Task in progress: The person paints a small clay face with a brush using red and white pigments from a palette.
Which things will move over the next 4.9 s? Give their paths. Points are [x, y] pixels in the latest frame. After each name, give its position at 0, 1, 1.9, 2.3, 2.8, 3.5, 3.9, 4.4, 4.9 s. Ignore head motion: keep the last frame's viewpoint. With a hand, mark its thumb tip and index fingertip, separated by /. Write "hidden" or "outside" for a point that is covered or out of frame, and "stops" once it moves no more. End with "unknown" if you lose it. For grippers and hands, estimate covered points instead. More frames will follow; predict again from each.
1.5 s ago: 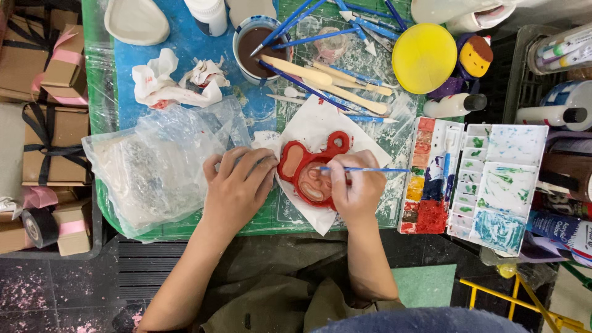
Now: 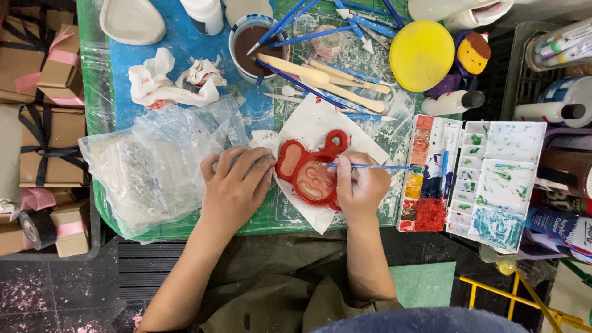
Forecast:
thin blue paintbrush: [372, 166] [402, 184] [365, 161] [370, 240] [391, 236] [388, 215] [371, 211] [372, 218] [367, 216]
white paper sheet: [324, 162] [324, 162] [311, 156] [322, 170] [323, 179] stops
left hand: [270, 170]/[270, 161] [267, 174]/[269, 165] [273, 192]/[268, 183] [282, 154]/[284, 146] [284, 154]/[292, 142] [260, 198]/[273, 178] [257, 198]/[271, 183] stops
right hand: [345, 155]/[343, 157] [377, 169]/[371, 166] [361, 156]/[366, 152] [361, 218]/[378, 231] [371, 221]/[377, 219] [370, 203]/[365, 195] [355, 194]/[350, 190] [355, 199]/[351, 194] [349, 197]/[347, 193]

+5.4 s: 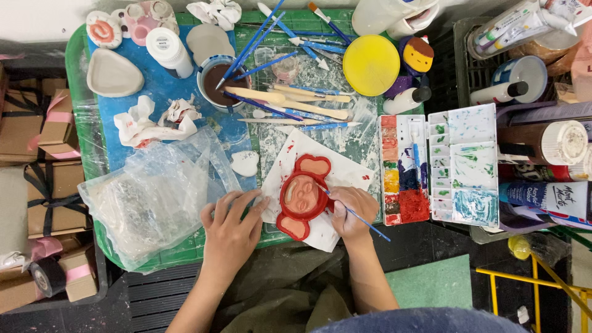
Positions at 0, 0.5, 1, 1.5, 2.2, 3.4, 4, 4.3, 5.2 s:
thin blue paintbrush: [353, 213] [355, 217] [364, 216] [358, 216] [359, 215] [389, 223] [366, 181] [354, 167] [340, 144]
red clay face: [302, 196] [302, 196] [302, 196] [302, 196] [302, 196] [302, 196] [304, 189] [304, 178] [316, 187]
white paper sheet: [314, 189] [314, 189] [314, 189] [314, 189] [314, 189] [314, 189] [311, 184] [310, 174] [320, 179]
left hand: [256, 214]/[264, 201] [257, 214]/[264, 201] [256, 215]/[264, 201] [257, 215]/[263, 200] [256, 214]/[264, 201] [256, 217]/[263, 204] [259, 214]/[257, 211] [262, 221]/[259, 217] [310, 238]/[308, 233]
right hand: [335, 199]/[335, 193] [336, 203]/[335, 201] [345, 205]/[340, 202] [337, 204]/[336, 203] [339, 203]/[337, 200] [382, 221]/[381, 206] [359, 179]/[361, 158] [353, 157]/[357, 129] [329, 132]/[337, 125]

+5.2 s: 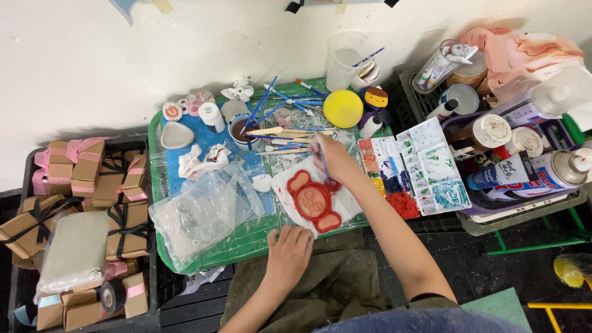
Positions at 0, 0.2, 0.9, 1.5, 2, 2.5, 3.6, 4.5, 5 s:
thin blue paintbrush: [324, 163] [302, 156] [356, 183] [343, 154] [392, 197] [376, 201] [419, 166] [415, 172] [334, 183]
red clay face: [313, 201] [314, 195] [311, 197] [317, 189] [314, 194] stops
left hand: [311, 240]/[309, 235] [330, 232]/[329, 225] [271, 210]/[273, 202] [290, 226]/[293, 217] [283, 220]/[283, 209] [283, 220]/[281, 214] [283, 210]/[281, 203] stops
right hand: [314, 155]/[318, 149] [296, 144]/[299, 153] [353, 178]/[352, 170] [335, 152]/[339, 148] [379, 187]/[372, 184] [364, 192]/[364, 188] [407, 162]/[403, 165] [403, 166]/[399, 167] [322, 184]/[322, 185]

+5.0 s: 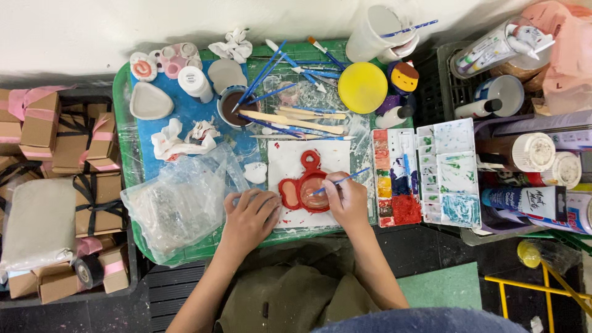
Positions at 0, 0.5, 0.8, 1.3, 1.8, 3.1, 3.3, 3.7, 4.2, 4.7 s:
thin blue paintbrush: [340, 180] [336, 178] [341, 173] [345, 169] [361, 172] [354, 179] [358, 177] [356, 178] [356, 179] [351, 180]
right hand: [327, 181]/[327, 181] [321, 177]/[321, 177] [326, 172]/[326, 173] [332, 168]/[332, 169] [347, 169]/[345, 172] [345, 177]/[338, 176] [344, 176]/[338, 176] [345, 174]/[340, 175] [346, 176]/[341, 175] [339, 178]/[335, 178]

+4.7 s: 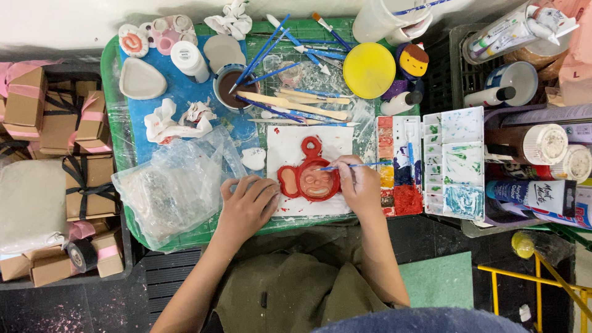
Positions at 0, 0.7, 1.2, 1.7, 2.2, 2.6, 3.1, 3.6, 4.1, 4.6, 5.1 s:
thin blue paintbrush: [354, 166] [383, 177] [366, 172] [364, 173] [366, 171] [367, 170] [370, 178] [365, 182] [366, 185] [366, 182] [363, 189]
right hand: [342, 164]/[338, 164] [371, 172]/[366, 174] [357, 169]/[353, 170] [357, 169]/[354, 171] [355, 169]/[352, 170] [357, 166]/[353, 170] [359, 170]/[355, 172] [354, 174]/[353, 173] [354, 179]/[352, 181] [356, 174]/[353, 174] [349, 182]/[348, 186]

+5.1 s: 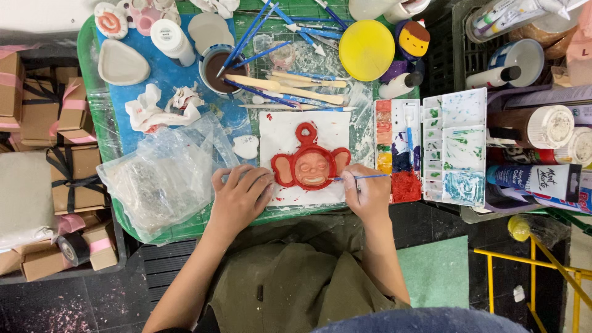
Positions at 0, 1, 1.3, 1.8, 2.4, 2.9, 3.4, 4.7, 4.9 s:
thin blue paintbrush: [361, 177] [371, 172] [397, 173] [366, 161] [359, 158] [367, 161] [408, 176] [481, 247] [480, 253]
left hand: [270, 185]/[268, 178] [269, 184]/[268, 177] [270, 185]/[268, 178] [269, 186]/[267, 178] [269, 185]/[267, 177] [270, 186]/[268, 179] [268, 189]/[268, 181] [271, 197]/[266, 179] [270, 200]/[266, 183]
right hand: [346, 169]/[345, 173] [354, 165]/[349, 171] [386, 167]/[378, 167] [352, 157]/[349, 161] [350, 154]/[348, 158] [360, 154]/[354, 158] [422, 182]/[410, 171] [474, 237]/[467, 224] [466, 239]/[467, 227]

